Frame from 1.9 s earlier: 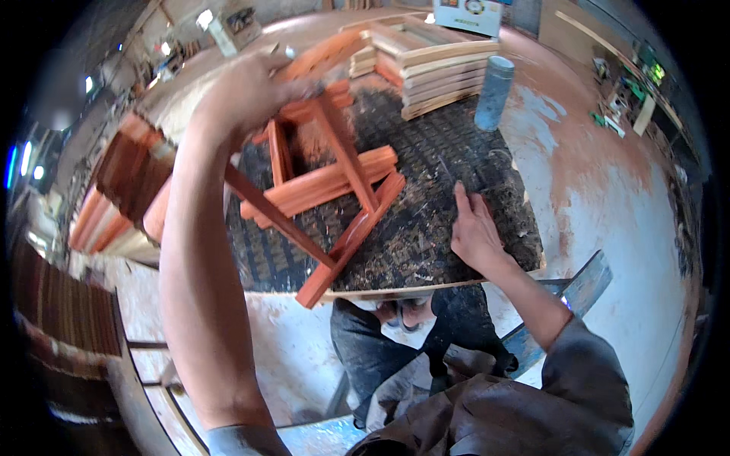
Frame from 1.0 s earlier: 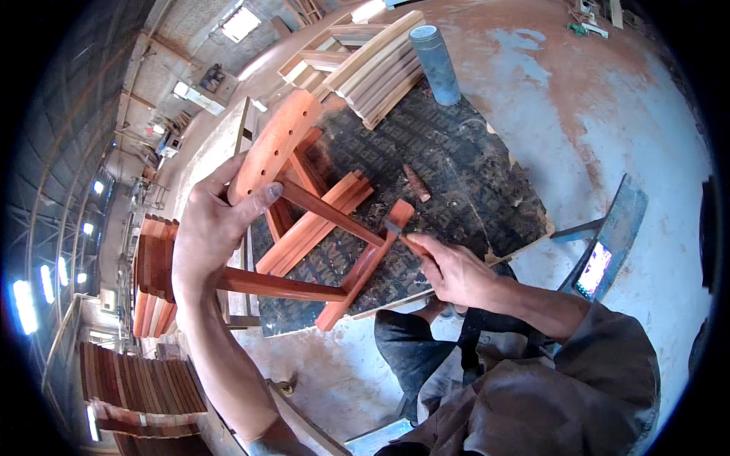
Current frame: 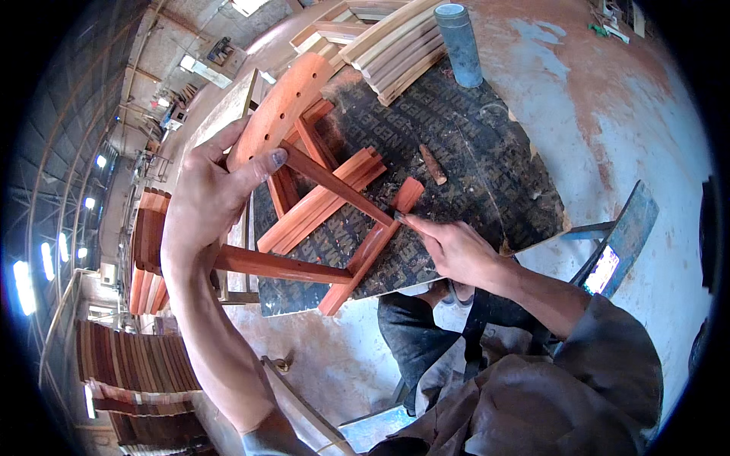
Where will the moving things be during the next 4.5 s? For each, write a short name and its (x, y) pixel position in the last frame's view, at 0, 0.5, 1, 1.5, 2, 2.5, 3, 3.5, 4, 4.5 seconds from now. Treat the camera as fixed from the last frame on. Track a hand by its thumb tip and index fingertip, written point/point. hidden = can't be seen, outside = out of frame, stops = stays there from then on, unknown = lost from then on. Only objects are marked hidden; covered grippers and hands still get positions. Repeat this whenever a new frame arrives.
red wooden chair frame: (303, 225) (296, 221) (290, 219) (288, 227) (289, 226) (285, 237) (281, 242) (292, 243) stops
offset scraper with orange handle: (415, 226) (389, 236) (404, 244) (380, 275) (367, 285) (358, 276) (374, 320) (364, 306) (355, 292) (352, 289)
left hand: (287, 158)/(266, 130) (279, 157)/(261, 134) (283, 153)/(264, 130) (279, 148)/(265, 128) (279, 139)/(260, 122) (274, 150)/(254, 131) (276, 156)/(263, 145) stops
right hand: (431, 243)/(414, 218) (406, 263)/(391, 232) (417, 268)/(402, 231) (406, 302)/(385, 272) (387, 307)/(364, 274) (387, 302)/(363, 272) (402, 341)/(375, 313) (388, 325)/(358, 298) (391, 322)/(363, 296) (383, 320)/(358, 288)

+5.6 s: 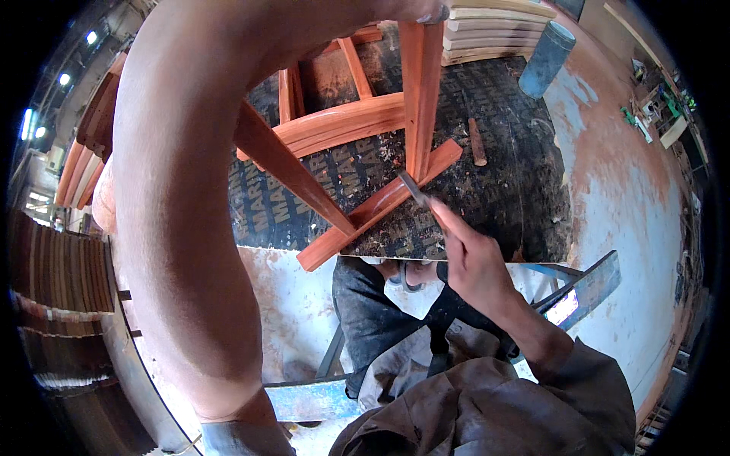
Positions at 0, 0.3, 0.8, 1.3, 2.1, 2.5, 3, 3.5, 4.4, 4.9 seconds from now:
red wooden chair frame: (342, 131) (331, 133) (344, 109) (101, 30) (87, 109) (89, 115) (83, 119) (87, 108) (102, 97) (102, 97)
red wooden chair frame: (323, 80) (323, 80) (323, 80) (323, 80) (323, 80) (323, 80) (323, 80) (323, 80) (291, 37) (311, 150)
offset scraper with orange handle: (427, 202) (456, 241) (478, 210) (474, 211) (484, 207) stops
left hand: (465, 23)/outside (439, 15)/outside (324, 63)/(284, 35) (32, 136)/(36, 140) (73, 150)/(76, 153) (63, 163)/(68, 165) (58, 188)/(59, 204) (51, 159)/(48, 181) (266, 22)/(253, 16) (245, 52)/(229, 33)
right hand: (442, 225)/(428, 193) (471, 263)/(467, 226) (488, 222)/(490, 208) (488, 222)/(489, 210) (495, 229)/(495, 215) (496, 231)/(496, 215) (495, 229)/(495, 213) (492, 233)/(495, 219) (477, 226)/(479, 215) (498, 211)/(491, 201)

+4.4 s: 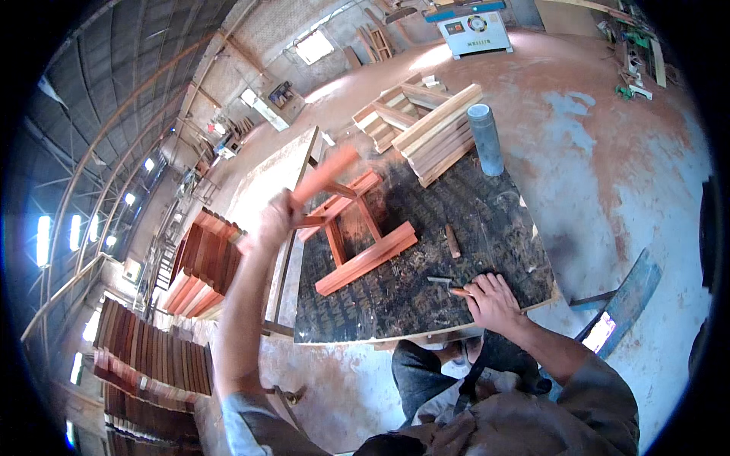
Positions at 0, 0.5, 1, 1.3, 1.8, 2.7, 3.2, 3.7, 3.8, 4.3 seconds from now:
red wooden chair frame: (319, 211) (335, 282) (339, 285) (344, 294) stops
straight chisel with brown handle: (451, 237) (451, 237) (458, 230) (445, 232) (444, 313) (432, 309) (429, 306) (433, 311) (433, 310) (429, 306)
left hand: (302, 208)/(293, 204) (293, 252)/(284, 239) (335, 246)/(313, 241) (335, 260)/(327, 245) (338, 252)/(317, 243) (320, 246)/(300, 234) (329, 249)/(306, 240) stops
right hand: (472, 298)/(472, 290) (491, 281)/(484, 276) (455, 242)/(463, 227) (450, 242)/(456, 251) (454, 334)/(447, 314) (443, 342)/(434, 315) (438, 333)/(429, 306) (443, 344)/(434, 316) (444, 346)/(434, 316) (437, 335)/(427, 309)

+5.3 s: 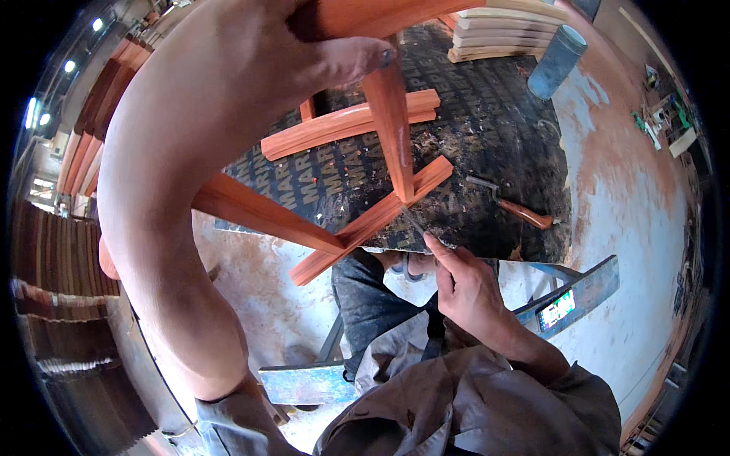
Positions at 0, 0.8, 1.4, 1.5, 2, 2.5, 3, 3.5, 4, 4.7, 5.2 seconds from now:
red wooden chair frame: (319, 165) (308, 177) (310, 167) (309, 166) (294, 170) (294, 164) (293, 163) (300, 163) (313, 136) (313, 124) (312, 135)
straight chisel with brown handle: (427, 235) (408, 222) (411, 221) (410, 219) (403, 216) (406, 214) (392, 196) (393, 201) (385, 248) (371, 234) (382, 254)
left hand: (404, 61)/(300, 59) (370, 62)/(296, 63) (370, 43)/(297, 56) (373, 49)/(304, 57) (372, 45)/(292, 45) (353, 28)/(274, 54) (346, 28)/(271, 58) (354, 29)/(272, 61) (337, 15)/(272, 28) (266, 54)/(228, 19) (325, 48)/(275, 5)
right hand: (439, 270)/(428, 234) (429, 259)/(415, 226) (424, 251)/(414, 219) (422, 246)/(412, 213) (418, 239)/(407, 211) (427, 240)/(411, 212) (411, 225)/(397, 198) (415, 233)/(398, 205) (399, 275)/(386, 245) (390, 273)/(370, 239) (403, 287)/(385, 252)

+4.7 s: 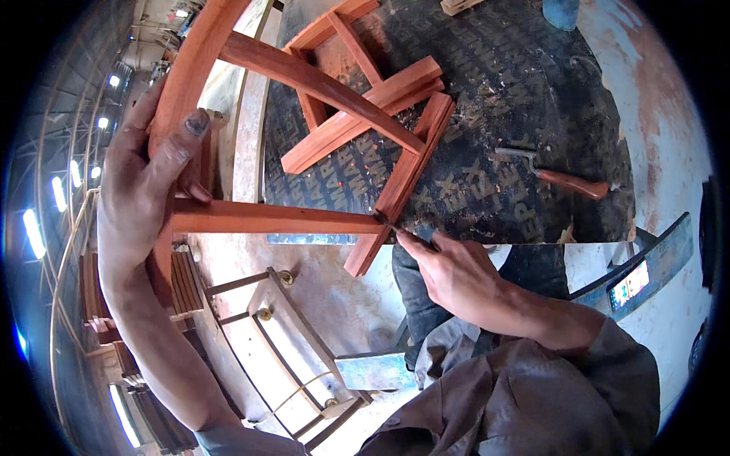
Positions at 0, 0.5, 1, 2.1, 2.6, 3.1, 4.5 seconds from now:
red wooden chair frame: (291, 154) (278, 175) (287, 177) hidden hidden hidden (314, 156)
offset scraper with orange handle: (552, 176) (552, 176) (552, 176) (552, 176) (511, 229) (485, 210) (492, 205)
straight chisel with brown handle: (401, 233) (405, 258) (385, 257) (540, 124) (549, 125) stops
left hand: (203, 128)/(180, 93) (234, 107)/(198, 72) (222, 87)/(205, 83) unknown
right hand: (431, 268)/(406, 235) (439, 285)/(414, 252) (422, 279)/(394, 249) (565, 172)/(560, 145) (498, 244)/(504, 225) (474, 241)/(478, 196) (493, 234)/(479, 192)

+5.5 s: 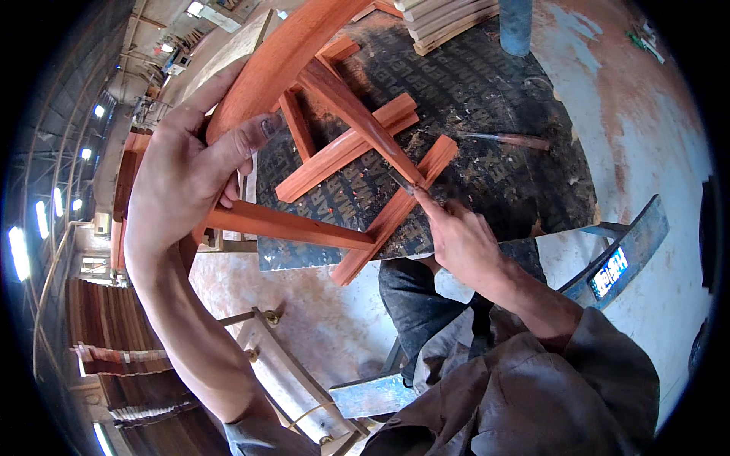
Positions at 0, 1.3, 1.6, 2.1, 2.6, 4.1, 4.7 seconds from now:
red wooden chair frame: (317, 171) (301, 191) (304, 196) (292, 212) (304, 193) (467, 297) (464, 287)
offset scraper with orange handle: (420, 194) (401, 265) (387, 277) (370, 262) (384, 269) (533, 204) (533, 204)
left hand: (270, 120)/(248, 67) (282, 111)/(273, 57) (295, 120)/(279, 55) (278, 142)/(275, 66) (287, 118)/(266, 62) (515, 340)/(522, 278) (426, 202)/(409, 188)
right hand: (444, 233)/(426, 191) (417, 299)/(394, 258) (407, 309)/(383, 267) (400, 302)/(374, 256) (407, 306)/(383, 261) (580, 325)/(533, 302) (551, 356)/(512, 340)

